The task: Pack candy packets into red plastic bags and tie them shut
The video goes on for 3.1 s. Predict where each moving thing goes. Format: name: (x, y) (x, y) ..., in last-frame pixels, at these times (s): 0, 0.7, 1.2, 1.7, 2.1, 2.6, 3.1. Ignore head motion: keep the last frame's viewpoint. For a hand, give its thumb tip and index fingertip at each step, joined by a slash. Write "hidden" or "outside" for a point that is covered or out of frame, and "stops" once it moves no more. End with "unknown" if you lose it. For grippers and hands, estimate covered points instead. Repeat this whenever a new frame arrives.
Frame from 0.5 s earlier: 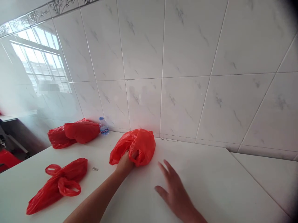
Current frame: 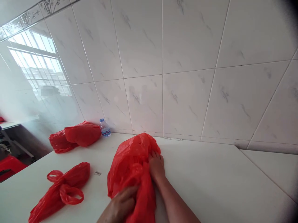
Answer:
large red bag of spare bags: (132, 162) (127, 146) stops
small red plastic bag: (142, 195) (188, 176) (193, 161) (199, 157) (193, 171) (183, 166) (188, 158)
small red plastic bag: hidden (171, 157) (170, 150) (165, 146) (160, 141) stops
left hand: (138, 212)/(145, 212) (192, 202)/(190, 174) (159, 156)/(161, 148) (176, 166)/(178, 156) (189, 173)/(184, 162) (177, 159)/(176, 162) (163, 152)/(163, 150)
right hand: (144, 159)/(145, 153) (195, 181)/(193, 163) (206, 169)/(202, 167) (213, 166)/(207, 163) (206, 174)/(208, 173) (197, 171)/(197, 168) (225, 163)/(233, 176)

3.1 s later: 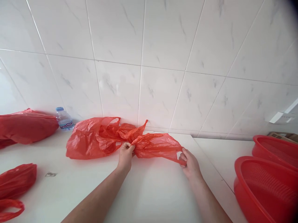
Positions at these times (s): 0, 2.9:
small red plastic bag: (156, 147) (161, 186)
right hand: (182, 148)/(186, 157) (164, 191)/(161, 163)

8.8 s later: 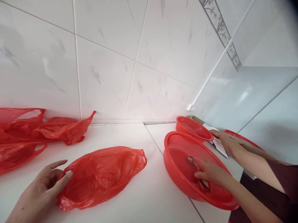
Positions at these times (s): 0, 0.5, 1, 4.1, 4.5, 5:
red and yellow candy packet: (198, 173) (193, 164) (180, 148) (101, 178) stops
dark red candy packet: hidden hidden hidden (161, 144) (106, 176) (106, 176)
right hand: (199, 171)/(195, 160) (188, 174)/(190, 175) (176, 151)/(176, 152) (163, 149)/(163, 147) (124, 160)/(124, 145) unknown

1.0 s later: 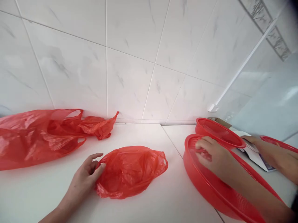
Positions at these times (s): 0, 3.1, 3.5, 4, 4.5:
red and yellow candy packet: (204, 152) (125, 171) stops
dark red candy packet: hidden (185, 146) (134, 169) stops
right hand: (201, 154)/(200, 156) (186, 151)/(186, 149) (147, 157)/(147, 144) unknown

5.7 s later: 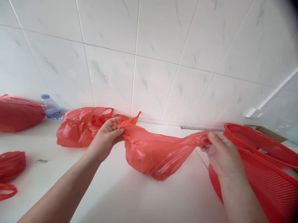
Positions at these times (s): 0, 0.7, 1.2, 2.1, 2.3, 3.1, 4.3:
small red plastic bag: (158, 153) (159, 156) (153, 147) (150, 154) (147, 154) (149, 165) (151, 169)
red and yellow candy packet: hidden (146, 155) (144, 156) (145, 162) (142, 162) hidden hidden
left hand: (126, 130)/(124, 120) (137, 175)/(141, 154) (137, 141)/(139, 140) (134, 140)/(140, 141) (132, 141)/(137, 142) (144, 148)/(142, 154) (147, 149)/(142, 152)

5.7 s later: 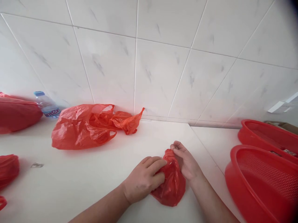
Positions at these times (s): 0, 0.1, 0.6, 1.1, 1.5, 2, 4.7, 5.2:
small red plastic bag: (170, 181) (172, 180) (172, 178) (159, 179) (52, 191) outside stops
small red plastic bag: (128, 121) (128, 121) (128, 121) (128, 121) (128, 121) (142, 128) (165, 174) (170, 198)
left hand: (160, 175)/(164, 182) (162, 177)/(164, 183) (180, 214)/(178, 213) (154, 190)/(160, 184) (26, 222)/(56, 196) (73, 187)/(80, 165) (176, 206)/(181, 212) (132, 179)/(142, 175)
right hand: (174, 149)/(175, 146) (174, 149)/(175, 146) (175, 148)/(173, 147) (176, 147)/(173, 149) (161, 147)/(164, 138) (148, 140)/(148, 131) unknown

